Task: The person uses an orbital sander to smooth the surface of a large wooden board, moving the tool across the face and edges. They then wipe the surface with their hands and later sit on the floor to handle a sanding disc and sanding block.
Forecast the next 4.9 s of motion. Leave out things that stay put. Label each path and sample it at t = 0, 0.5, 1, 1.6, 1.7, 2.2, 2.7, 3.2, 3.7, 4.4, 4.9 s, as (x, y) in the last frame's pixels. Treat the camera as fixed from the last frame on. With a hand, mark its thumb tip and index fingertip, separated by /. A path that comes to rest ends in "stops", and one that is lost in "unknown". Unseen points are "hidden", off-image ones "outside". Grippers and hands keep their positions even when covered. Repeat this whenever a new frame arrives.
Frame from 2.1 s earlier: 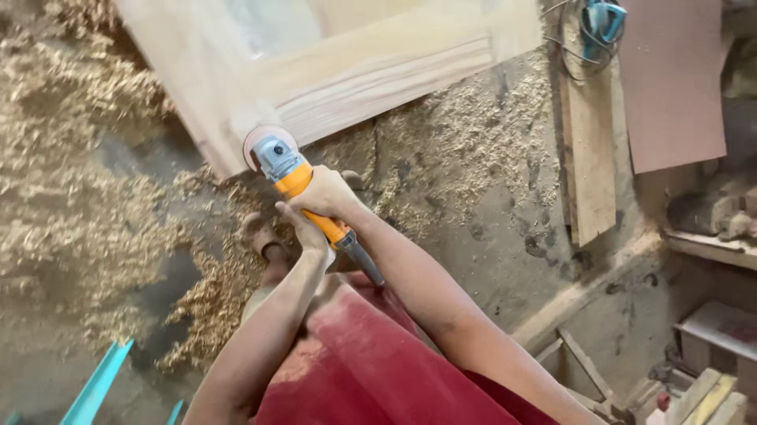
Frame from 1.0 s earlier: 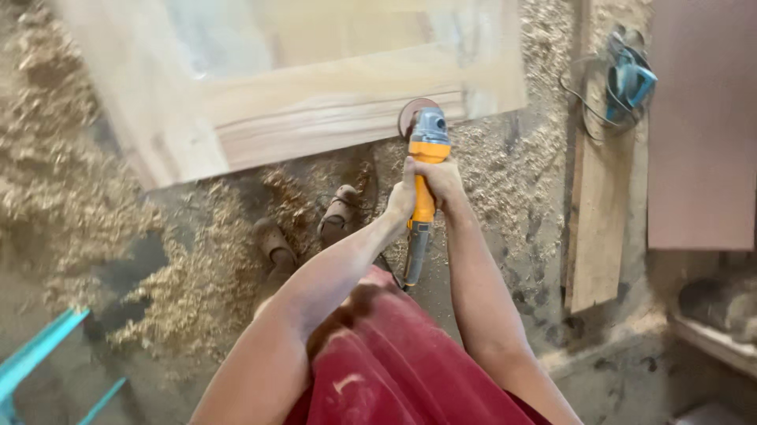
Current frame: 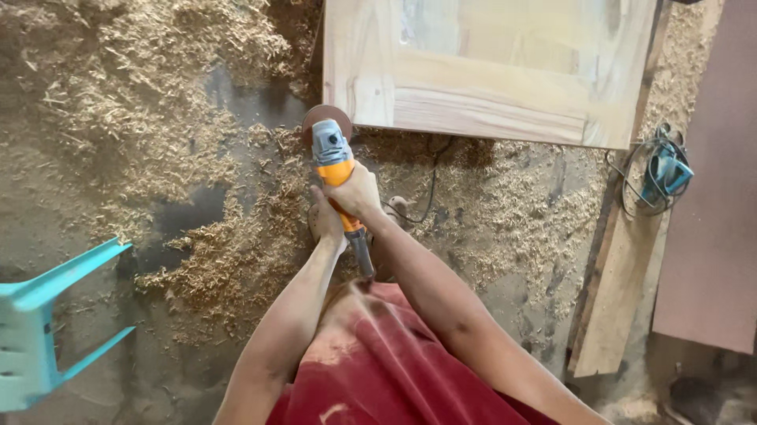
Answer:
orange and grey disc sander: (338, 179) (402, 186) (542, 197) (621, 192) (612, 193) (520, 120) (425, 65) outside outside (324, 75) (330, 43)
left hand: (312, 182)/(342, 191) (375, 180)/(394, 178) (530, 183)/(523, 201) (605, 199)/(581, 208) (583, 216)/(562, 213) (447, 224)/(439, 209) (329, 126)/(329, 126) (252, 21)/(265, 49) outside (332, 63)/(304, 98) (338, 28)/(304, 66)
right hand: (319, 182)/(335, 169) (382, 183)/(395, 170) (538, 180)/(542, 172) (625, 170)/(618, 170) (610, 176)/(606, 175) (516, 112)/(521, 102) (419, 38)/(409, 41) outside outside (334, 41)/(346, 55) (338, 13)/(348, 22)

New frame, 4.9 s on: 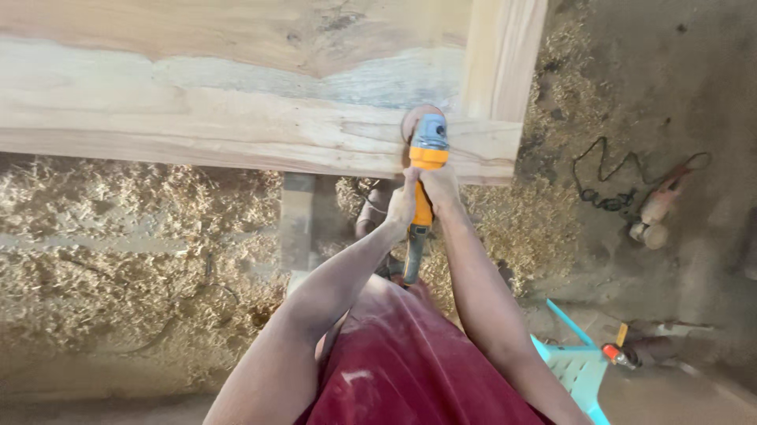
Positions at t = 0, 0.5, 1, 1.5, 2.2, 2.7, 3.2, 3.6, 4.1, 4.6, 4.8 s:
orange and grey disc sander: (426, 171) (315, 157) (288, 166) (337, 173) (418, 178) (468, 167) (405, 153) (373, 146) (301, 133) (278, 147) (315, 147)
left hand: (415, 164)/(430, 189) (294, 160)/(325, 174) (271, 175)/(301, 171) (317, 178)/(343, 178) (402, 172)/(419, 184) (463, 160)/(463, 187) (394, 150)/(405, 175) (361, 145)/(376, 174) (287, 140)/(317, 162) (269, 158)/(301, 172) (299, 155)/(324, 158)
right hand: (408, 165)/(413, 156) (293, 155)/(293, 147) (262, 168)/(272, 159) (323, 175)/(327, 167) (403, 177)/(406, 170) (450, 162)/(456, 160) (382, 149)/(390, 144) (349, 145)/(357, 139) (271, 137)/(280, 127) (252, 153)/(261, 144) (292, 149)/(299, 140)

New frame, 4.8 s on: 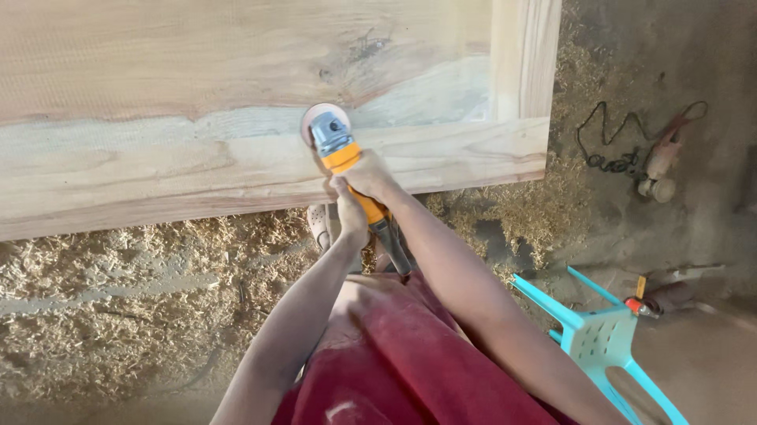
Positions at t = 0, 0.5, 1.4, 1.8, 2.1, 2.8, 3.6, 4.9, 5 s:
orange and grey disc sander: (347, 169) (425, 161) (382, 147) (348, 147) (296, 156) (392, 172) (353, 178) (443, 198) (464, 195)
left hand: (332, 180)/(352, 176) (416, 161)/(433, 184) (369, 149)/(387, 173) (331, 153)/(359, 172) (282, 168)/(316, 177) (382, 172)/(399, 197) (338, 183)/(355, 182) (431, 201)/(441, 200) (457, 194)/(461, 201)
right hand: (329, 177)/(333, 166) (407, 165)/(409, 157) (360, 150)/(367, 142) (323, 151)/(329, 145) (269, 166)/(275, 154) (371, 177)/(377, 170) (337, 185)/(337, 173) (435, 207)/(437, 196) (454, 203)/(457, 192)

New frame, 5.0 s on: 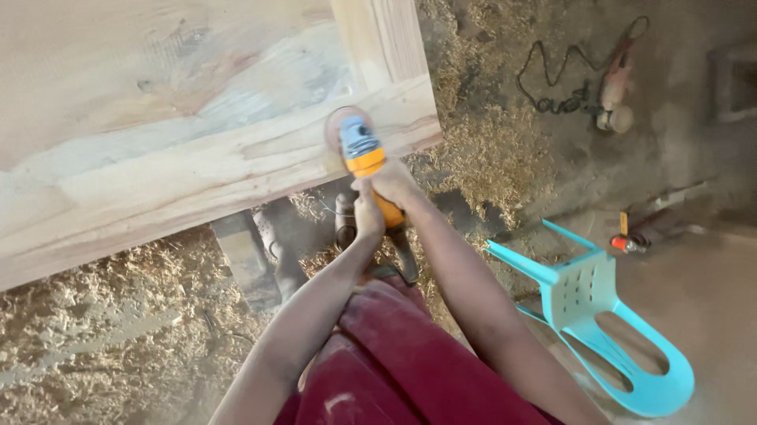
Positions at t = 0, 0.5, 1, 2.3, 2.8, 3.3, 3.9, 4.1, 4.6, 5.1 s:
orange and grey disc sander: (370, 174) (420, 159) (333, 157) (368, 195) (436, 171) (387, 181) (340, 196) (310, 202) (289, 218) (369, 194)
left hand: (361, 175)/(378, 180) (421, 162)/(431, 186) (327, 165)/(352, 181) (366, 205)/(386, 204) (437, 180)/(439, 196) (386, 192)/(398, 203) (335, 209)/(347, 206) (306, 216)/(334, 220) (289, 236)/(312, 225) (361, 208)/(368, 199)
right hand: (356, 186)/(360, 172) (403, 162)/(408, 149) (319, 167)/(324, 159) (355, 209)/(357, 198) (419, 177)/(423, 166) (369, 190)/(373, 180) (318, 210)/(323, 201) (288, 220)/(293, 207) (277, 243)/(282, 227) (357, 210)/(363, 197)

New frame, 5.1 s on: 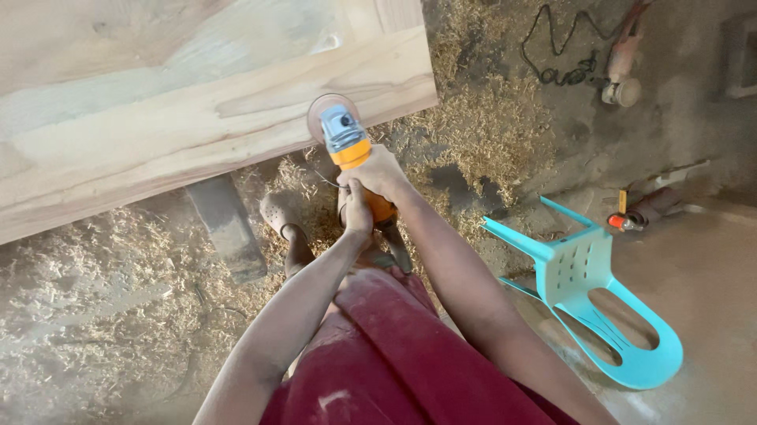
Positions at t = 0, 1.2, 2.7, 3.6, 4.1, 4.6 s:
orange and grey disc sander: (356, 164) (363, 160) (261, 177) (252, 169) (175, 182) (87, 211)
left hand: (348, 179)/(357, 171) (361, 167)/(376, 185) (257, 193)/(290, 188) (247, 182)/(285, 193) (171, 199)/(220, 205) (92, 229)/(140, 223)
right hand: (342, 180)/(349, 166) (342, 168)/(348, 158) (239, 201)/(245, 183) (222, 184)/(228, 172) (141, 204)/(147, 193) (54, 242)/(62, 223)

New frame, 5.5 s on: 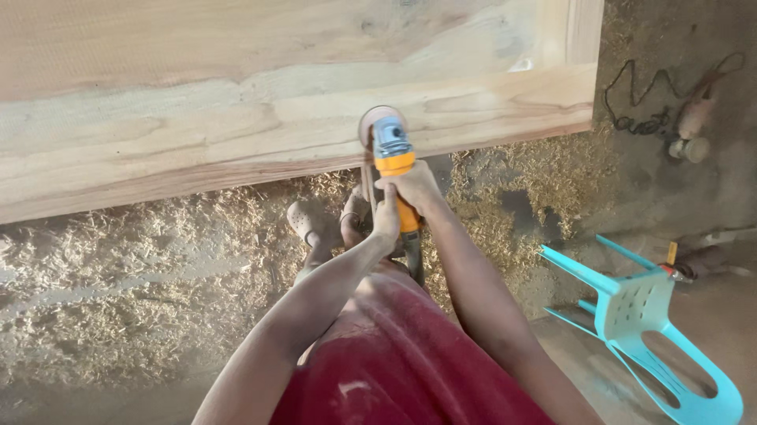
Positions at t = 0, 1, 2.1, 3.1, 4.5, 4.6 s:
orange and grey disc sander: (397, 175) (354, 149) (203, 172) (379, 151) (304, 130) (293, 131)
left hand: (388, 183)/(405, 192) (342, 159)/(368, 183) (197, 193)/(236, 190) (368, 159)/(379, 168) (294, 141)/(329, 162) (282, 143)/(318, 162)
right hand: (379, 184)/(384, 174) (332, 156)/(339, 147) (184, 194)/(185, 176) (359, 159)/(362, 150) (278, 138)/(286, 130) (265, 140)/(273, 132)

